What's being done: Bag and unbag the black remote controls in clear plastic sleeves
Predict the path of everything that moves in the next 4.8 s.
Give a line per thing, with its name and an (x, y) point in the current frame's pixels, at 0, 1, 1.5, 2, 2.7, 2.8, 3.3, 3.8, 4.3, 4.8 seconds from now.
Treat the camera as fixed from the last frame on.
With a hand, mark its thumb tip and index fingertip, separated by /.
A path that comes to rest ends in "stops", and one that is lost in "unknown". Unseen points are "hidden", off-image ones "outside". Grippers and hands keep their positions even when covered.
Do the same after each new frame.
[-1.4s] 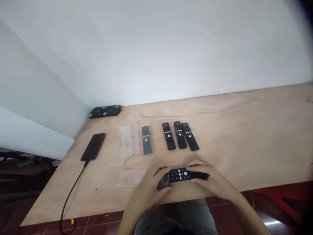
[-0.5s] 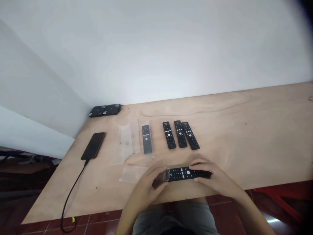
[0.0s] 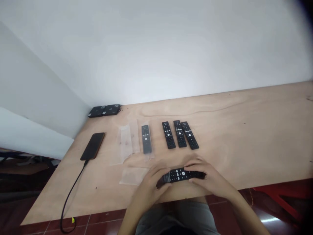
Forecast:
black remote control: (184, 174) (169, 175) (159, 177) (158, 178) (157, 179) (156, 179) (161, 177) (167, 177) (176, 178) (179, 176)
clear plastic sleeve: (144, 176) (145, 183) (150, 181) (151, 182) (152, 182) (152, 182) (163, 176) (172, 176) (180, 179) (181, 177)
left hand: (168, 183)/(171, 171) (166, 181)/(172, 169) (171, 177)/(176, 164) (170, 176)/(176, 165) (171, 175)/(176, 163) (172, 174)/(176, 162) (170, 179)/(174, 168) (174, 186)/(175, 172) (171, 189)/(170, 165) (147, 150)/(149, 142)
right hand: (188, 180)/(183, 171) (183, 178)/(177, 166) (178, 174)/(176, 163) (175, 170)/(176, 171) (176, 172)/(174, 171) (177, 171)/(174, 172) (184, 163)/(185, 165) (194, 167)/(196, 174) (189, 182)/(184, 174) (195, 193)/(184, 187)

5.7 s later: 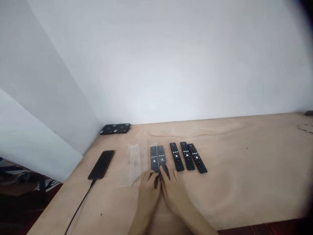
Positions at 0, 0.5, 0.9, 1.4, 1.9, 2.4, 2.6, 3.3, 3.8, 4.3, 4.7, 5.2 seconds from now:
black remote control: (162, 161) (163, 160) (162, 160) (165, 164) (165, 169) (162, 161) (162, 161) (163, 157) stops
clear plastic sleeve: (163, 163) (163, 162) (163, 164) (165, 168) (166, 173) (163, 164) stops
black remote control: (177, 157) (177, 157) (177, 157) (177, 157) (177, 157) (177, 157) (177, 157) (176, 156) (179, 175) (190, 186) (197, 190) (206, 205)
clear plastic sleeve: (134, 163) (134, 163) (134, 163) (134, 163) (134, 163) (134, 163) (134, 163) (134, 163) (134, 163) (135, 162) (145, 179) (157, 192)
left hand: (157, 178)/(160, 176) (155, 179)/(161, 175) (153, 179)/(158, 181) (153, 178)/(157, 178) (149, 179)/(156, 175) (158, 181)/(159, 183) (158, 182)/(160, 185) (158, 183)/(160, 186) (158, 183)/(160, 186) (136, 179)/(138, 177) (157, 198)/(160, 199) (180, 203)/(183, 207)
right hand: (166, 183)/(160, 168) (165, 180)/(160, 166) (175, 181)/(166, 175) (172, 189)/(165, 187) (172, 194)/(165, 181) (167, 185)/(162, 185) (167, 186)/(160, 182) (173, 178)/(168, 168) (184, 188)/(182, 188) (197, 197)/(193, 185) (206, 200)/(197, 181) (220, 216)/(202, 194)

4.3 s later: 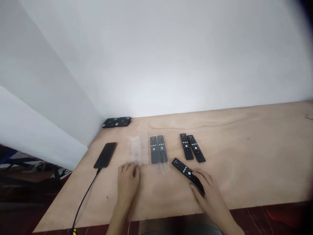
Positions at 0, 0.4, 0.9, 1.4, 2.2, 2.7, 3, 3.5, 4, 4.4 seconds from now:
black remote control: (188, 174) (195, 177) (203, 189) (201, 190) (200, 189) (191, 190) (187, 189) (182, 189) (169, 193) (172, 191)
clear plastic sleeve: (135, 153) (146, 168) (157, 179) (159, 184) (158, 189) (159, 192) (160, 192) (162, 192) (168, 193) (173, 192)
left hand: (137, 168)/(139, 166) (156, 184)/(159, 185) (178, 188)/(180, 192) (181, 189)/(183, 186) (178, 199)/(183, 190) (181, 199)/(186, 188) (181, 197)/(186, 184) (175, 195)/(179, 183) (184, 193)/(189, 181) (183, 195)/(187, 182)
right hand: (194, 183)/(191, 173) (202, 186)/(194, 169) (215, 199)/(198, 181) (215, 200)/(196, 181) (213, 199)/(195, 180) (206, 200)/(186, 179) (199, 196)/(186, 176) (202, 183)/(194, 173) (188, 185)/(184, 175) (193, 184)/(187, 180)

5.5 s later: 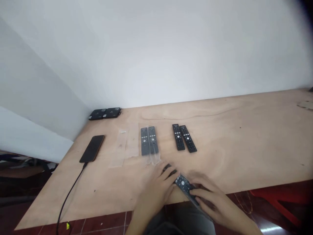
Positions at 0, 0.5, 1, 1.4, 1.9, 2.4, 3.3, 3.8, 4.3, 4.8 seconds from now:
black remote control: (182, 183) (172, 158) (163, 143) (162, 139) stops
black remote control: (179, 137) (179, 137) (179, 137) (179, 137) (178, 137) (182, 163) (172, 178) (170, 177) (181, 176) (189, 179)
clear plastic sleeve: (184, 185) (172, 161) (163, 146) (163, 143) stops
clear plastic sleeve: (133, 141) (133, 141) (133, 141) (133, 141) (133, 141) (133, 141) (133, 141) (133, 141) (132, 146) (135, 171)
left hand: (170, 183)/(181, 174) (154, 167)/(159, 157) (153, 168)/(157, 158) (155, 168)/(158, 160) (153, 167)/(154, 159) (151, 167)/(154, 159) (157, 185)/(158, 174) (137, 168)/(141, 158) (136, 172)/(140, 169) (156, 191)/(159, 192)
right hand: (198, 199)/(189, 196) (176, 179)/(170, 166) (168, 163)/(161, 162) (166, 165)/(158, 157) (171, 159)/(168, 148) (184, 171)/(184, 165) (181, 183)/(174, 168) (174, 183)/(167, 169) (185, 182)/(178, 170) (192, 185)/(185, 172)

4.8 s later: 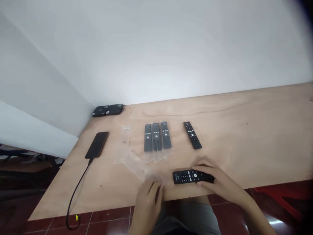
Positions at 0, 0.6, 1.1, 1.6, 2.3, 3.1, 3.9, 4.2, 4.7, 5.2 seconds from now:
black remote control: (194, 176) (196, 181) (190, 175) (183, 175) (177, 175) (161, 180) (184, 180) (190, 174) (185, 155) (179, 135)
clear plastic sleeve: (139, 167) (148, 179) (146, 177) (145, 179) (145, 182) (156, 181) (186, 180) (194, 179) (185, 159) (179, 140)
left hand: (161, 187)/(164, 188) (173, 181)/(174, 184) (166, 181)/(169, 176) (170, 183)/(174, 173) (166, 184)/(170, 172) (178, 183)/(184, 169) (181, 187)/(185, 175) (178, 178)/(191, 169) (176, 172)/(186, 159) (153, 172)/(160, 167)
right hand: (197, 182)/(190, 168) (198, 189)/(190, 175) (193, 181)/(187, 169) (188, 181)/(180, 169) (195, 168)/(191, 157) (180, 174)/(177, 163) (208, 183)/(199, 181) (209, 192)/(206, 198) (194, 179)/(184, 178) (186, 160)/(176, 154)

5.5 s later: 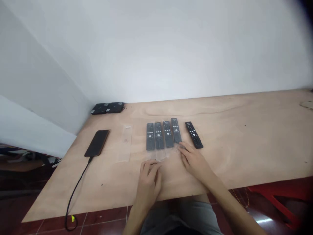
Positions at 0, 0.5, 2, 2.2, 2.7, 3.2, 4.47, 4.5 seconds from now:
black remote control: (194, 134) (194, 134) (200, 166) (200, 172) (197, 174) (196, 172) (190, 170) (190, 170)
clear plastic sleeve: (125, 143) (125, 143) (148, 173) (151, 173) (152, 172) (149, 176) (148, 170) (148, 170)
left hand: (156, 171)/(163, 166) (134, 162)/(136, 159) (169, 178)/(169, 182) (169, 177)/(170, 180) (172, 175)/(175, 176) (168, 176)/(172, 171) (169, 180)/(176, 169) (169, 180)/(175, 168)
right hand: (183, 154)/(175, 148) (190, 153)/(185, 146) (207, 172)/(202, 156) (207, 178)/(200, 160) (204, 181)/(196, 165) (203, 178)/(196, 164) (196, 176)/(188, 164) (196, 176)/(188, 164)

